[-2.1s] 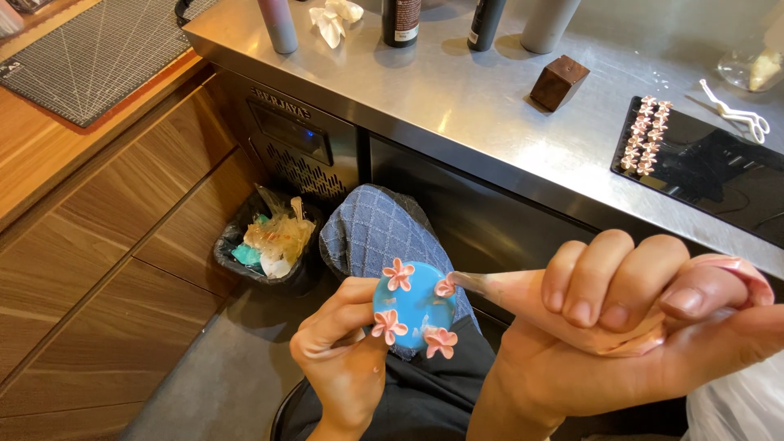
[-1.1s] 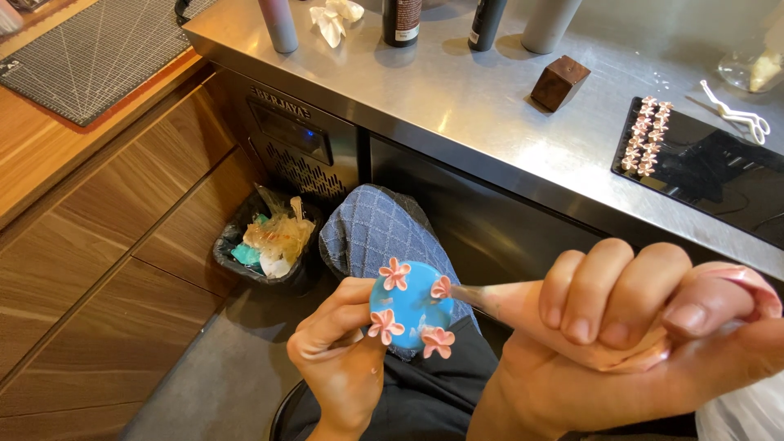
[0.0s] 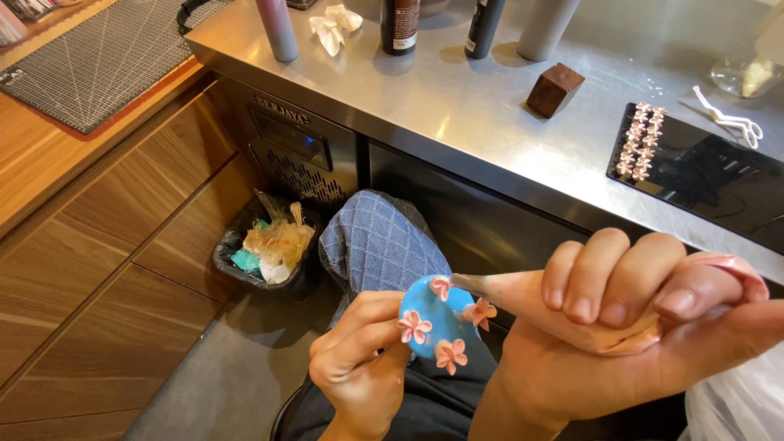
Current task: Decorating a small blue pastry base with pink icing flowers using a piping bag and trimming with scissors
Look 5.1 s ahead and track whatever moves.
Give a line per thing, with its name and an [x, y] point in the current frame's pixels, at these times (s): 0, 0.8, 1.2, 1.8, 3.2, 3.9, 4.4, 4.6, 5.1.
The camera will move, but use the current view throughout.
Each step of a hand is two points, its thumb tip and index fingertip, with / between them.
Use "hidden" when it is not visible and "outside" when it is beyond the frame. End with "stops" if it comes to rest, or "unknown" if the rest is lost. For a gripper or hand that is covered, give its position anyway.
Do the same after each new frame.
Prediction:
pink icing piping bag: [576, 309] [576, 309] [574, 309] [572, 310] [534, 317] [529, 320] [523, 322] stops
pink icing flower: [441, 288] [440, 290] [441, 292] [441, 292] [413, 302] [414, 309] [414, 316] stops
pink icing flower: [480, 314] [481, 317] [483, 319] [484, 319] [449, 271] [445, 272] [442, 273] stops
pink icing flower: [451, 355] [451, 361] [454, 362] [455, 363] [466, 321] [465, 322] hidden hidden hidden
pink icing flower: [414, 327] [413, 333] [415, 335] [416, 337] [436, 342] [439, 346] [445, 349] stops
right hand: [772, 325]/[656, 311] [775, 335]/[659, 313] [766, 333]/[655, 314] [769, 330]/[653, 311] [745, 324]/[594, 317] [726, 330]/[593, 319] [727, 318]/[586, 316] [722, 321]/[589, 318] [723, 317]/[585, 322]

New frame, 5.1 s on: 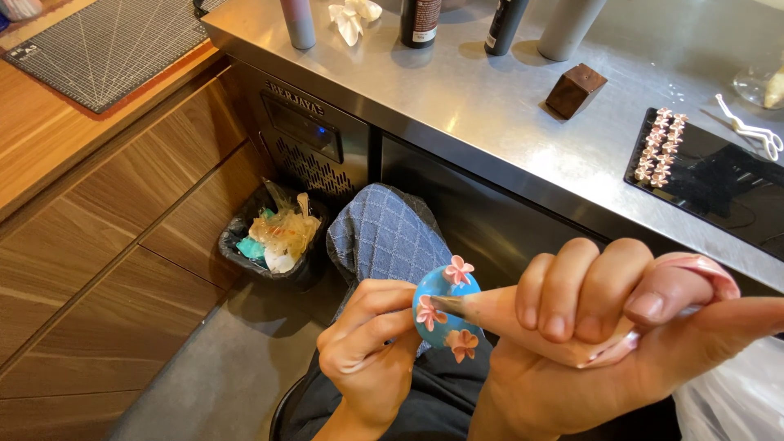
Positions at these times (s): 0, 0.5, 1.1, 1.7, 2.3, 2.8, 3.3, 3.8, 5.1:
blue round flower nail: [446, 306] [445, 303] [439, 280] [434, 283] [432, 284] [431, 285] [431, 286] [428, 285] [341, 184]
pink icing piping bag: [551, 326] [560, 343] [597, 342] [557, 334] [564, 339] [561, 337] [560, 339] [560, 344] [475, 76]
pink icing flower: [430, 312] [423, 314] [429, 300] [433, 313] [436, 316] [437, 318] [437, 320] [433, 320] [316, 200]
pink icing flower: [458, 269] [457, 269] [420, 251] [416, 260] [411, 268] [410, 271] [410, 272] [406, 272] [321, 157]
pink icing flower: hidden [485, 302] [464, 254] [456, 253] [448, 251] [446, 251] [446, 251] [442, 252] [359, 163]
pink icing flower: [462, 344] [459, 346] [470, 293] [472, 290] [471, 289] [471, 288] [471, 288] [468, 289] [358, 201]
left hand: [433, 306]/[431, 314] [428, 309]/[428, 319] [429, 293]/[422, 293] [423, 295]/[422, 299] [416, 299]/[419, 301] [419, 298]/[416, 306] [414, 298]/[415, 306] [414, 299]/[413, 305] [319, 161]/[339, 155]
right hand: [771, 327]/[623, 326] outside/[647, 346] outside/[691, 348] [782, 346]/[614, 331] outside/[627, 334] [783, 349]/[623, 330] [779, 350]/[623, 332] [780, 349]/[625, 336] [425, 103]/[433, 78]

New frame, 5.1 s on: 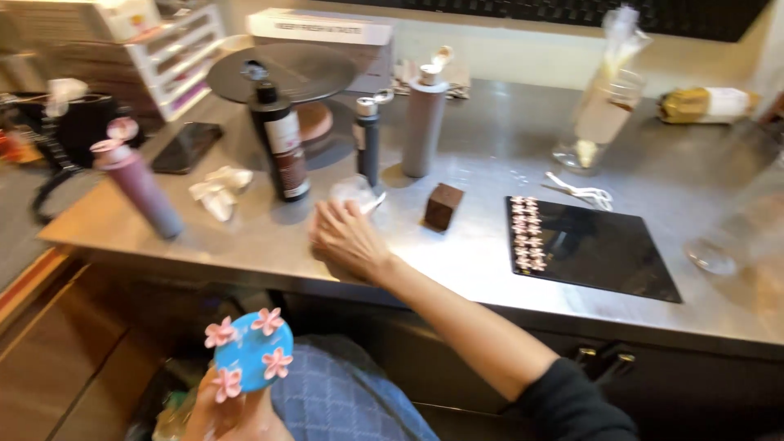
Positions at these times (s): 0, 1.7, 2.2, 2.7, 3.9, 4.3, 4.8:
blue round flower nail: [252, 352] [309, 304] [312, 303] [308, 302] [278, 320] [291, 284] [343, 303]
pink icing piping bag: [355, 208] [337, 216] stops
white plastic scissors: [579, 192] [577, 199] hidden hidden [554, 198] [556, 194] [372, 394]
pink icing flower: [227, 383] [280, 315] [284, 314] [300, 320] [263, 339] [277, 300] [325, 312]
pink icing flower: [220, 332] [293, 278] [292, 278] [281, 289] [251, 308] [264, 273] [317, 285]
pink icing flower: [267, 321] [324, 284] [328, 281] [314, 276] [284, 292] [298, 258] [354, 278]
pink icing flower: [277, 363] [314, 321] [322, 315] [333, 300] [298, 316] [310, 279] [363, 301]
left hand: [219, 337]/[242, 321] [327, 311]/[309, 309] [323, 317]/[311, 312] [311, 323]/[299, 318] [294, 330]/[276, 335] [304, 299]/[282, 295] [344, 322]/[329, 309]
right hand: [316, 247]/[317, 221] [598, 203]/[588, 196] unknown

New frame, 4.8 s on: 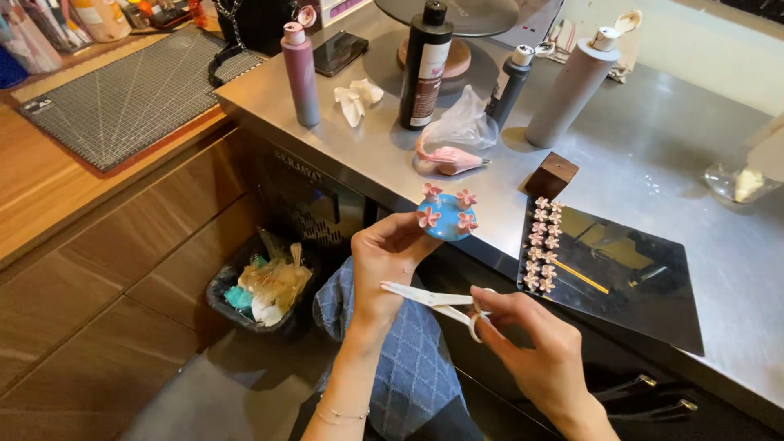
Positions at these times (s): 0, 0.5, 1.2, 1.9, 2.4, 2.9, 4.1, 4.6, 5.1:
blue round flower nail: [447, 217] [430, 251] [409, 252] [426, 257] [432, 246] [369, 232] [395, 240] [427, 238] [433, 245]
white plastic scissors: [441, 303] [425, 379] [518, 326] [488, 302] [484, 295] [632, 228] [666, 234] [505, 270] [486, 269]
pink icing flower: [429, 218] [407, 250] [410, 271] [426, 280] [427, 279] [589, 202] [571, 206] stops
pink icing flower: [431, 192] [412, 211] [388, 228] [404, 243] [411, 241] [331, 226] [359, 240] [414, 265] [426, 270]
pink icing flower: [466, 198] [452, 228] [420, 220] [436, 230] [442, 222] [376, 208] [398, 216] [418, 218] [428, 224]
pink icing flower: [466, 222] [452, 261] [441, 254] [454, 260] [459, 249] [381, 232] [414, 240] [447, 219] [456, 227]
left hand: [442, 233]/[433, 217] [423, 273]/[407, 256] [405, 267]/[396, 258] [414, 266]/[413, 263] [426, 274]/[426, 260] [386, 236]/[363, 222] [400, 249]/[378, 237] [418, 245]/[415, 247] [423, 251]/[419, 253]
right hand: [479, 323]/[477, 296] [452, 401]/[436, 400] [570, 358]/[581, 318] [540, 331]/[540, 295] [530, 315]/[527, 282] [667, 248]/[667, 225] [707, 255]/[703, 226] [560, 286]/[547, 245] [540, 284]/[523, 245]

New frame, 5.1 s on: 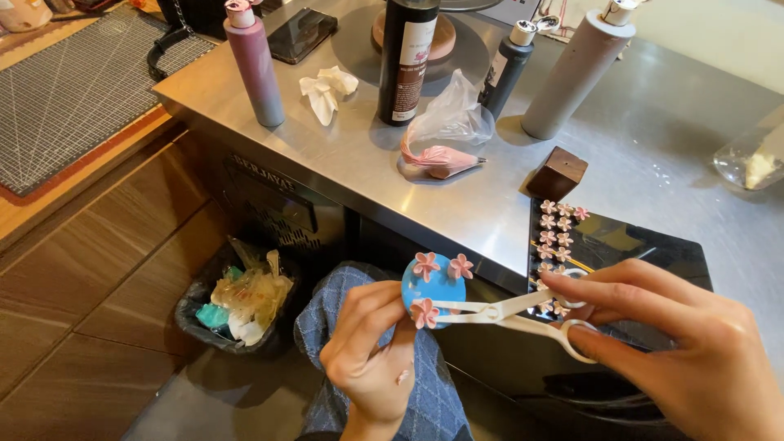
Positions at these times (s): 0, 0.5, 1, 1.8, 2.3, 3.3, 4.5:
blue round flower nail: [434, 290] [424, 282] [305, 273] [333, 266] [408, 272] [437, 296] [339, 263]
white plastic scissors: [500, 314] [519, 333] [640, 253] [620, 258] [632, 280] [497, 315] [617, 268]
pink icing flower: [424, 312] [444, 346] [585, 233] [565, 236] [581, 225] stops
pink icing flower: [425, 263] [411, 259] [309, 252] [330, 246] [375, 262] [420, 311] [561, 254]
pink icing flower: [461, 266] [451, 262] [311, 284] [339, 278] [420, 249] [442, 263] [343, 261]
left hand: [420, 299]/[416, 302] [436, 298]/[415, 287] [303, 264]/[309, 245] [352, 266]/[333, 262] [410, 277]/[396, 272] [425, 301]/[419, 307] [357, 268]/[331, 257]
right hand: [568, 331]/[546, 285] [589, 338]/[570, 291] [678, 272]/[674, 246] [660, 275]/[653, 248] [701, 303]/[699, 251] [556, 335]/[538, 291] [659, 286]/[649, 258]

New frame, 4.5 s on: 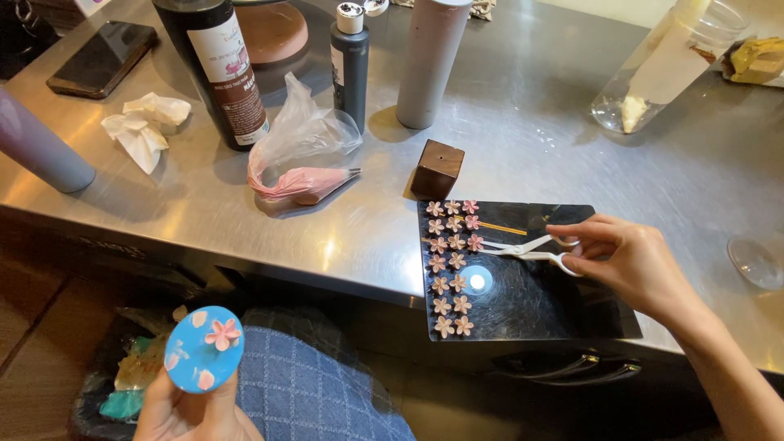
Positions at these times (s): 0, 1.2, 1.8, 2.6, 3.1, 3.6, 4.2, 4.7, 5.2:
blue round flower nail: [203, 349] [284, 415] [305, 395] [192, 343] [193, 348] [120, 380] outside outside hidden
pink icing piping bag: [306, 176] [306, 176] [306, 176] [306, 176] [306, 176] [306, 176] [255, 141] outside outside
white plastic scissors: [523, 251] [349, 424] [375, 422] [524, 272] [529, 270] [558, 168] [560, 183] stops
pink icing flower: [222, 333] outside outside [474, 265] stops
left hand: [229, 348]/[192, 345] [281, 426]/[262, 432] [304, 417]/[294, 423] [214, 341]/[183, 340] [221, 342]/[182, 344] [147, 371]/[140, 356] outside outside unknown
right hand: [564, 261]/[549, 234] [457, 392]/[416, 347] [462, 392]/[428, 347] [567, 279]/[551, 249] [575, 279]/[556, 250] [575, 182]/[575, 156] [217, 180]/[247, 192] outside outside

